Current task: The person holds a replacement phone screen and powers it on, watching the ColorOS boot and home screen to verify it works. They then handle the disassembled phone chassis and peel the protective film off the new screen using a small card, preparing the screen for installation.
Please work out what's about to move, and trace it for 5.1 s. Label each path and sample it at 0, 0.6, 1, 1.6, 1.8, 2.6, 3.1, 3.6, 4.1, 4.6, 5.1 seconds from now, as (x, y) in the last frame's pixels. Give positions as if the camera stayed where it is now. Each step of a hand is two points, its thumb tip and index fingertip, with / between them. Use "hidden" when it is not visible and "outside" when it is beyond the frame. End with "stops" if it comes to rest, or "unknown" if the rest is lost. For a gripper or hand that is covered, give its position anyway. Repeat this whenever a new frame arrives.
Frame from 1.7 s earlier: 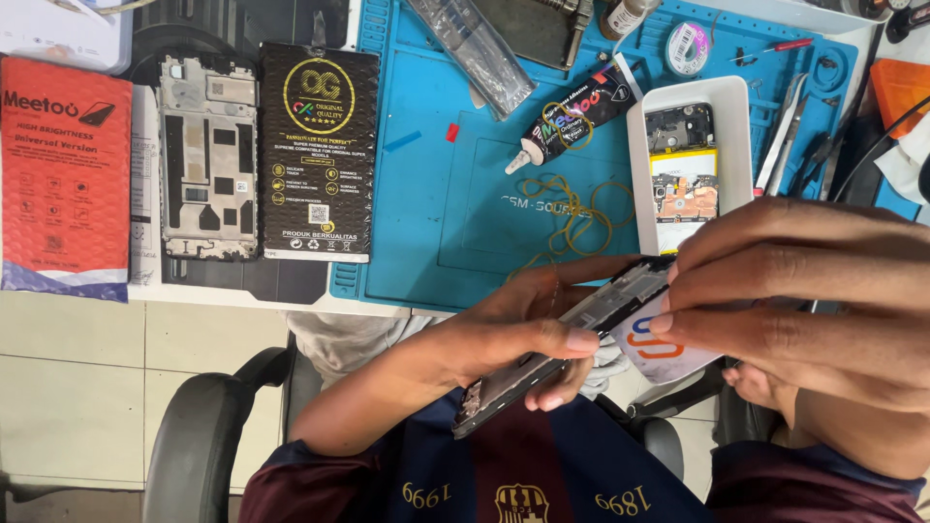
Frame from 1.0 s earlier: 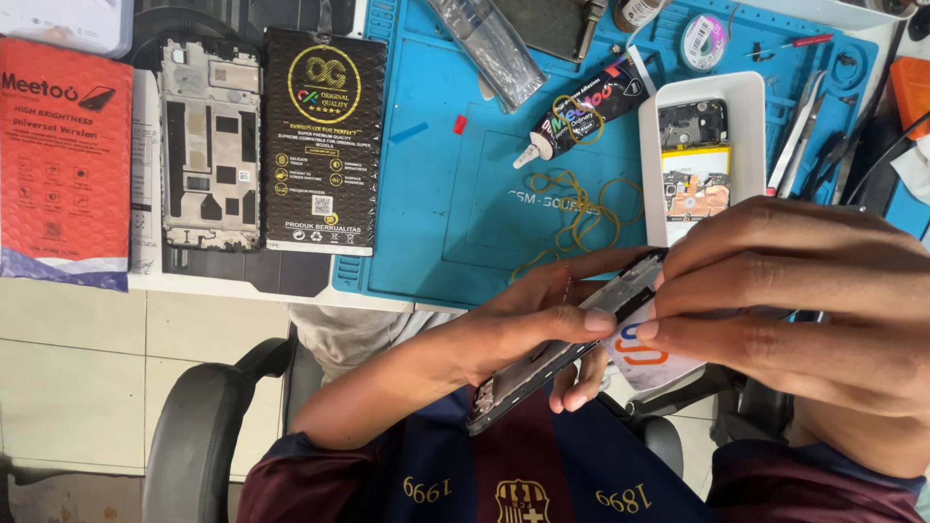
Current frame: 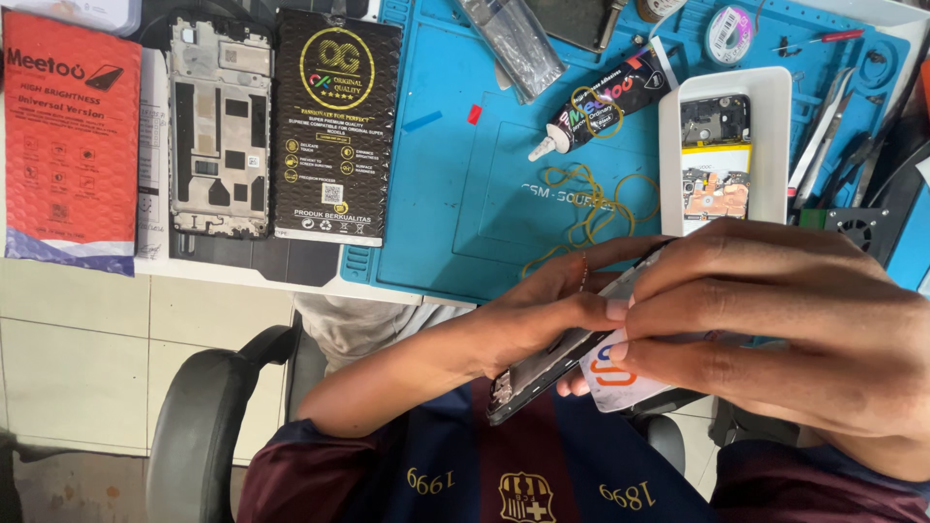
black phone screen assembly: (578, 337) (583, 323) (581, 319) (589, 309) (592, 308) (591, 300) (587, 292) (592, 288) (595, 285) (595, 295) (577, 277)
white plastic card with orange and blue logo: (631, 366) (594, 367) (583, 372) (569, 376) (568, 378) (553, 382) (537, 388) (528, 395) (531, 394) (567, 409) (778, 288)
left hand: (624, 310)/(674, 247) (605, 311)/(661, 241) (604, 313)/(650, 239) (601, 301)/(638, 229) (602, 297)/(641, 228) (602, 282)/(635, 224) (592, 278)/(630, 218) (598, 269)/(632, 217) (601, 266)/(632, 216) (611, 277)/(631, 223) (592, 295)/(615, 187)
right hand: (691, 420)/(634, 355) (622, 408)/(604, 355) (649, 418)/(583, 363) (624, 424)/(563, 367) (629, 431)/(559, 368) (610, 434)/(543, 374) (588, 429)/(523, 381) (580, 428)/(516, 382) (581, 431)/(519, 379) (601, 436)/(543, 408) (740, 293)/(764, 239)

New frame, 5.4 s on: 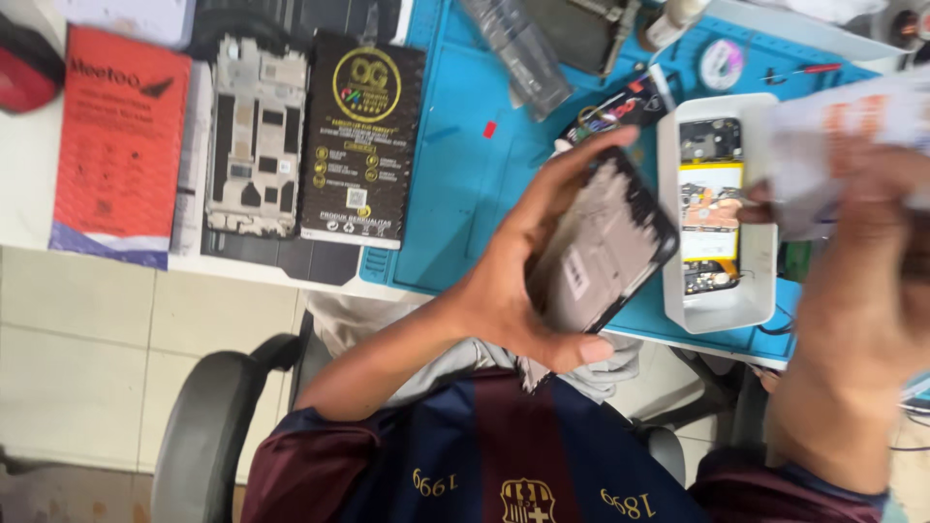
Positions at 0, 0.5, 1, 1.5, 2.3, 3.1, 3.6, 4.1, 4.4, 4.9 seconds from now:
black phone screen assembly: (602, 259) (593, 297) (581, 312) (553, 308) (552, 306) (544, 314) stops
white plastic card with orange and blue logo: (850, 153) (661, 288) (633, 315) (604, 331) (613, 330) (613, 356) (614, 364) (613, 359) stops
left hand: (596, 348)/(592, 157) (605, 340)/(571, 228) (587, 350)/(563, 255) (571, 349)/(534, 285) (562, 348)/(525, 291) (544, 346)/(517, 307) (544, 353)/(512, 307) (554, 356)/(510, 297) (563, 363)/(500, 299) (568, 366)/(510, 297)
right hand: (828, 212)/(813, 176) (646, 341)/(660, 280) (622, 348)/(624, 315) (600, 358)/(605, 328) (604, 361)/(604, 332) (585, 389)/(598, 351) (584, 390)/(598, 361) (591, 380)/(606, 363) (595, 381)/(606, 363) (609, 377)/(602, 366)

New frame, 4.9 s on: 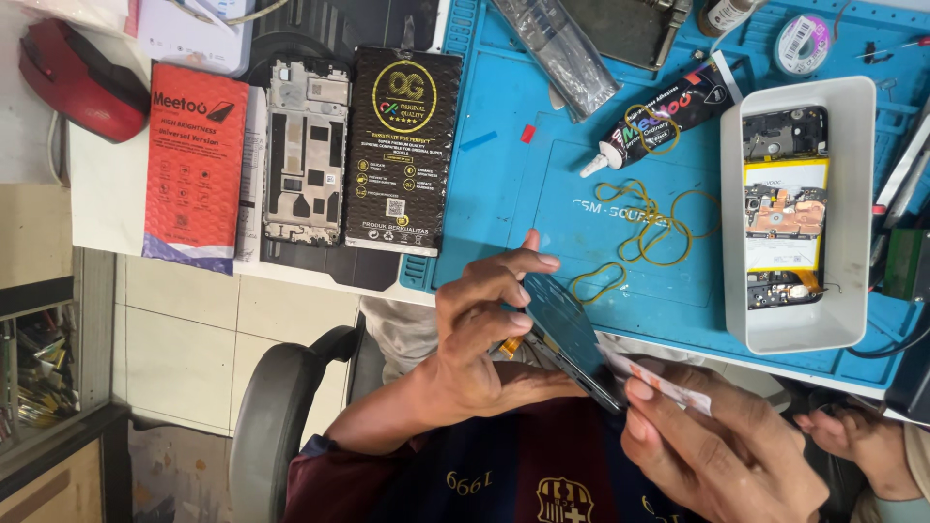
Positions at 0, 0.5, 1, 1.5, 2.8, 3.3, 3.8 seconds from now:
left hand: (596, 389)/(526, 321) (592, 389)/(522, 324) (590, 387)/(522, 323) (599, 384)/(518, 311) (600, 392)/(521, 305) (596, 394)/(515, 304) (596, 389)/(510, 311)
right hand: (642, 402)/(633, 392) (635, 407)/(647, 368) (635, 410)/(647, 375) (669, 412)/(635, 402) (819, 11)/outside unknown

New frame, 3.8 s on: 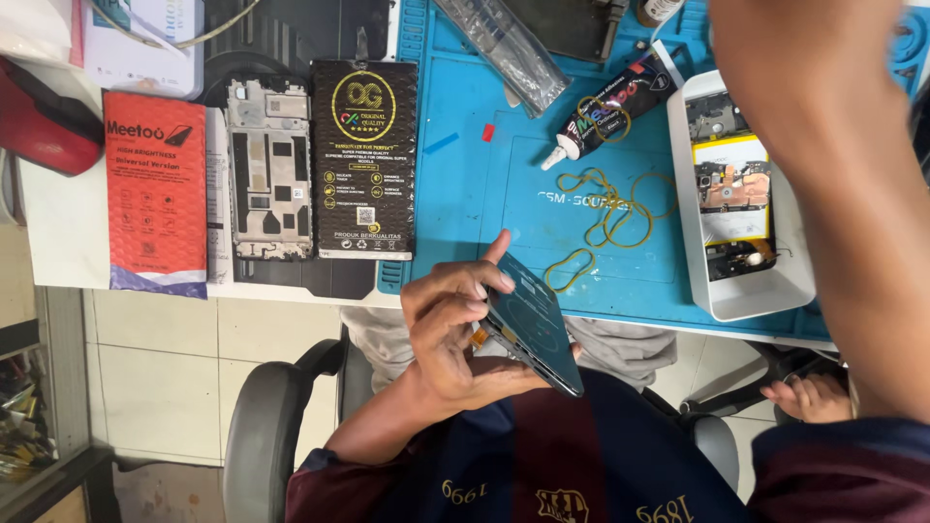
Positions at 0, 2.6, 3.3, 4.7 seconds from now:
black phone screen assembly: (533, 323) (525, 287) stops
white plastic card with orange and blue logo: hidden outside (681, 430) (616, 402)
left hand: (573, 370)/(482, 304) (586, 332)/(448, 265) (570, 316)/(460, 279) (535, 337)/(495, 316)
right hand: (756, 6)/(757, 23) outside (637, 393)/(714, 390) (601, 398)/(634, 370)

